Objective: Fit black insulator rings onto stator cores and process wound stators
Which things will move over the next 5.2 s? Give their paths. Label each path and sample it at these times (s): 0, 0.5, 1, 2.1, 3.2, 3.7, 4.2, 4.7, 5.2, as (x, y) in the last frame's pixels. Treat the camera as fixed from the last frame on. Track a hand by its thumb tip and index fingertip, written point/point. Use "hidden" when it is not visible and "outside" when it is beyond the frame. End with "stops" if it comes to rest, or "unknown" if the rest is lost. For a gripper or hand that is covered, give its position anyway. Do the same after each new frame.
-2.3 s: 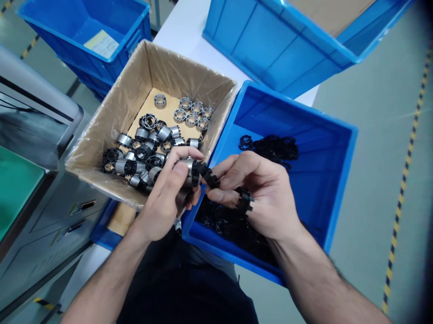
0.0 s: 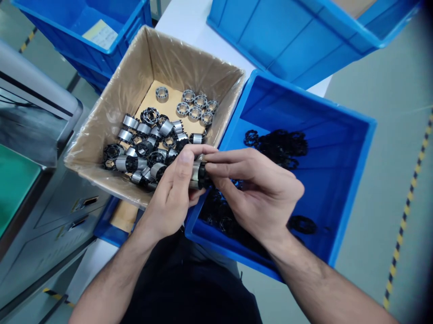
silver stator core: (195, 175) (177, 177) (187, 160) (192, 175) hidden hidden hidden hidden hidden
silver stator core: hidden hidden hidden hidden hidden (186, 59) (189, 163) (199, 168) (196, 170)
silver stator core: hidden hidden hidden hidden hidden (181, 76) (190, 188) (197, 190) hidden
black insulator ring: (203, 175) (187, 173) hidden hidden hidden hidden hidden hidden hidden
black insulator ring: hidden hidden (239, 124) (202, 176) hidden hidden hidden hidden hidden
black insulator ring: hidden hidden hidden hidden (241, 138) (250, 135) (233, 161) (207, 167) hidden
black insulator ring: hidden hidden hidden hidden hidden hidden (282, 168) (245, 173) (246, 166)
left hand: (187, 146)/(210, 157) (177, 148)/(194, 173) (188, 138)/(195, 132) (187, 152)/(209, 150) (181, 108)/(184, 89) (191, 87)/(187, 68) (189, 124)/(199, 153) (193, 143)/(218, 151) (217, 154)/(220, 170)
right hand: (207, 170)/(204, 176) (281, 111)/(267, 103) (238, 131)/(229, 128) (190, 194)/(202, 167) (239, 144)/(237, 134) (242, 139)/(238, 133) (228, 154)/(226, 147) (211, 161)/(203, 163) (236, 163)/(225, 151)

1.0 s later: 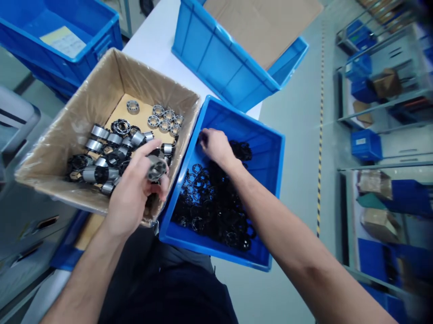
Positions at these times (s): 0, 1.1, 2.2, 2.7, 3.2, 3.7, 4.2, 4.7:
silver stator core: (156, 169) (161, 182) hidden hidden hidden hidden hidden hidden
silver stator core: hidden hidden hidden (154, 84) (157, 171) (166, 175) (163, 177) (157, 193)
silver stator core: hidden hidden hidden (150, 96) (158, 192) (165, 194) hidden hidden
black insulator ring: (203, 138) (168, 182) hidden hidden hidden hidden hidden hidden
black insulator ring: hidden hidden (205, 149) (210, 147) (188, 168) (172, 174) hidden hidden
black insulator ring: hidden hidden hidden hidden (218, 171) (199, 177) (201, 171) (183, 174)
left hand: (154, 151)/(163, 145) (154, 162)/(175, 160) (152, 123)/(155, 106) (159, 107)/(155, 91) (153, 141)/(166, 163) (159, 155)/(182, 160) (176, 163)/(184, 176) (193, 188)/(178, 187)
right hand: (202, 143)/(195, 140) (159, 198)/(167, 174) (204, 154)/(202, 146) (203, 150)/(201, 145) (183, 163)/(183, 157) (175, 169)/(168, 171) (195, 169)/(185, 161) (182, 175)/(181, 166)

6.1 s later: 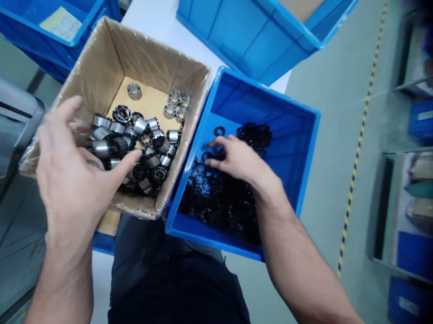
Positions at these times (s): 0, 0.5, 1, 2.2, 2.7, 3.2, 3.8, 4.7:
silver stator core: hidden (137, 162) (146, 169) (161, 161) (163, 163) (165, 166) (147, 172) (171, 167)
black insulator ring: hidden (206, 161) (220, 138) (168, 160) (170, 162) (171, 164) hidden hidden
black insulator ring: hidden hidden hidden (191, 187) (195, 181) (197, 182) (199, 159) (181, 166)
right hand: (207, 162)/(208, 149) (203, 167)/(202, 162) (213, 136)/(214, 133) (157, 185)/(173, 149) (157, 185)/(171, 156) (156, 185)/(172, 157) (180, 153)/(186, 145) (183, 161)/(178, 157)

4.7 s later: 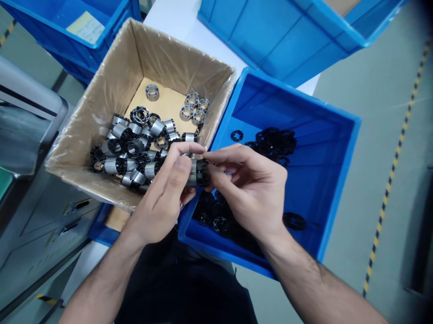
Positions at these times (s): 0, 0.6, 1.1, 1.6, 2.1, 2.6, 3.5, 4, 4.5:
silver stator core: (192, 172) (138, 155) hidden hidden hidden hidden hidden hidden hidden
silver stator core: hidden hidden hidden hidden (169, 168) (177, 193) (184, 183) (188, 186) (164, 176)
black insulator ring: (202, 172) (149, 152) hidden hidden hidden hidden hidden hidden hidden
black insulator ring: hidden hidden (225, 147) (217, 162) (232, 165) (204, 180) (194, 183) (199, 186) hidden
black insulator ring: hidden hidden hidden hidden (250, 170) (224, 176) (215, 181) (219, 181) (212, 179)
left hand: (187, 153)/(199, 156) (161, 159)/(151, 142) (182, 110)/(183, 94) unknown
right hand: (205, 166)/(201, 162) (259, 118)/(252, 106) (219, 153)/(215, 143) (211, 168)/(210, 165) (232, 173)/(236, 164) (202, 180)/(203, 162) (199, 179)/(192, 175) (195, 180)/(213, 167) (194, 180)/(211, 162)

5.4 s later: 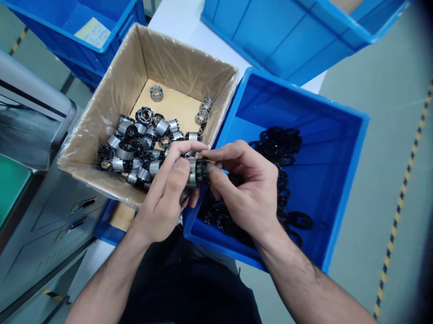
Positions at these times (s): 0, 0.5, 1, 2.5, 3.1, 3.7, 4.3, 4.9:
silver stator core: (185, 193) hidden hidden (192, 170) (192, 170) (188, 171) (181, 166) (182, 166)
black insulator ring: (235, 179) (229, 180) (238, 157) (201, 169) (200, 169) (202, 166) (192, 166) (192, 165)
left hand: (187, 153)/(206, 156) (208, 176)/(210, 153) (159, 144)/(105, 94) (183, 155)/(205, 155) (181, 157)/(205, 154) (206, 170)/(211, 152) (174, 143)/(204, 148) (170, 144)/(198, 147)
right hand: (201, 165)/(203, 162) (192, 167)/(199, 169) (229, 157)/(233, 139) (203, 166)/(204, 165) (205, 163)/(206, 166) (199, 165)/(208, 170) (179, 184)/(188, 160) (179, 186)/(193, 163)

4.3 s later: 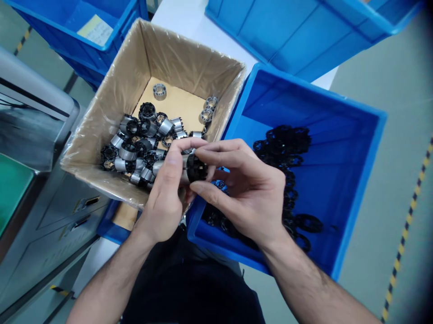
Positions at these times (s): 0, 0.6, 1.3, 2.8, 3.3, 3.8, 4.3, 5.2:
silver stator core: (185, 167) (186, 168) hidden (191, 167) (190, 168) (187, 172) (167, 162) (139, 150)
black insulator ring: (197, 167) (197, 167) (199, 172) (201, 165) (200, 168) (202, 166) (198, 170) (148, 145)
black insulator ring: hidden hidden hidden (231, 174) (228, 179) (228, 175) (227, 181) (270, 135)
right hand: (183, 186)/(193, 161) (183, 189)/(199, 165) (179, 197)/(198, 171) (193, 183)/(209, 164) (195, 189)/(210, 165) (194, 186)/(206, 162) (189, 192)/(202, 163) (243, 130)/(255, 121)

